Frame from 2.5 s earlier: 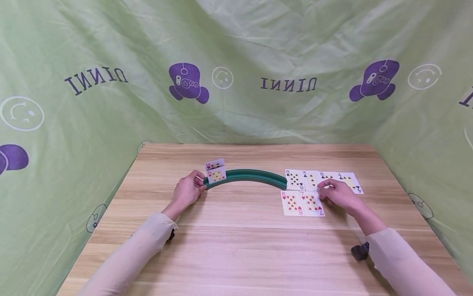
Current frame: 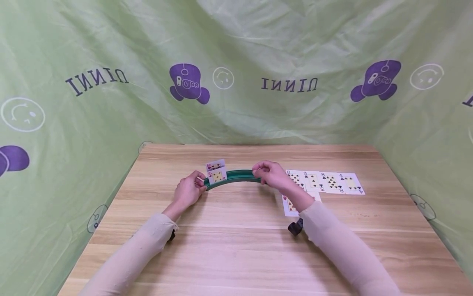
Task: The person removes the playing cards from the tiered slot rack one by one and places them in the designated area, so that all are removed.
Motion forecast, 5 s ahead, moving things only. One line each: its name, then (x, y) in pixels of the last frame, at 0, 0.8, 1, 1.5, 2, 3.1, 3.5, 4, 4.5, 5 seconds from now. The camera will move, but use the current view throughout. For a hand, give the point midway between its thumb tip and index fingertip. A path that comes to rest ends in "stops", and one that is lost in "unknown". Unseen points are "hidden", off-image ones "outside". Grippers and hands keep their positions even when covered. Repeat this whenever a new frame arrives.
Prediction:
five of diamonds playing card: (217, 177) (217, 177) (217, 177) (217, 177) (217, 177) (224, 176) (233, 180) (243, 181) (254, 181) (266, 180)
right hand: (253, 171) (237, 170) (235, 169) (228, 169) (225, 169) (231, 168) (238, 169) (248, 169) (260, 168) (273, 167)

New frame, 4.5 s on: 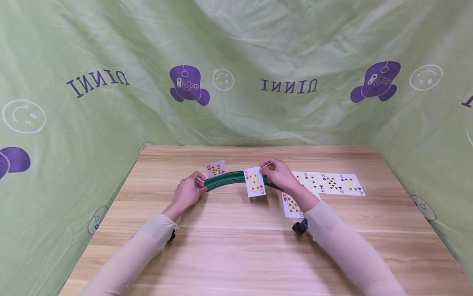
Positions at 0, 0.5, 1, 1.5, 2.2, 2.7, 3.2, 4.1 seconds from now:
five of diamonds playing card: (254, 182) (266, 181) (277, 183) (292, 185) (306, 186) (318, 190) (326, 196) (334, 204)
right hand: (260, 169) (273, 168) (285, 169) (301, 172) (315, 172) (327, 177) (334, 182) (342, 192)

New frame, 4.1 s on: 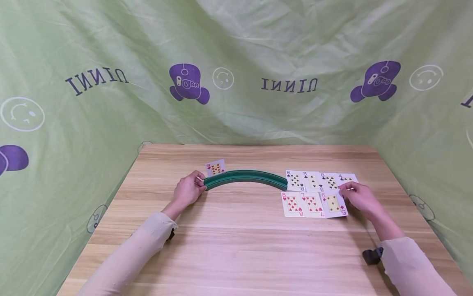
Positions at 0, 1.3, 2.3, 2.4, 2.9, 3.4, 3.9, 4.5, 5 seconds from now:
right hand: (342, 192) (326, 183) (301, 174) (298, 173) (282, 169) (267, 168) (254, 168) (244, 166) (236, 164)

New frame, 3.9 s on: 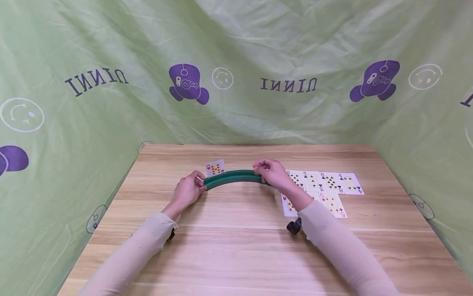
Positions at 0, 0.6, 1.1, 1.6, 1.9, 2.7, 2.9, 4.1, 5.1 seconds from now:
nine of hearts playing card: (216, 169) (216, 169) (216, 169) (216, 169) (216, 169) (218, 167) (219, 165) (246, 172) (266, 176)
right hand: (254, 168) (244, 166) (236, 164) (229, 163) (224, 162) (225, 160) (227, 159) (251, 160) (272, 164)

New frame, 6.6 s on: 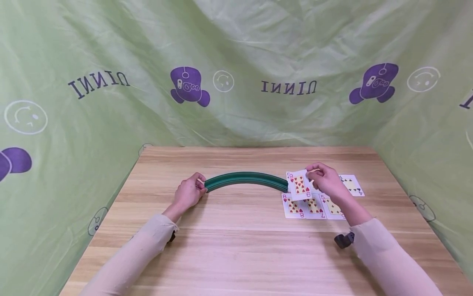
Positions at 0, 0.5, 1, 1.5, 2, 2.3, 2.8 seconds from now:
nine of hearts playing card: (299, 185) (312, 189) (326, 191) (338, 194) (348, 199) (354, 202) (356, 206)
right hand: (308, 172) (322, 176) (335, 179) (346, 181) (357, 185) (361, 188) (364, 194)

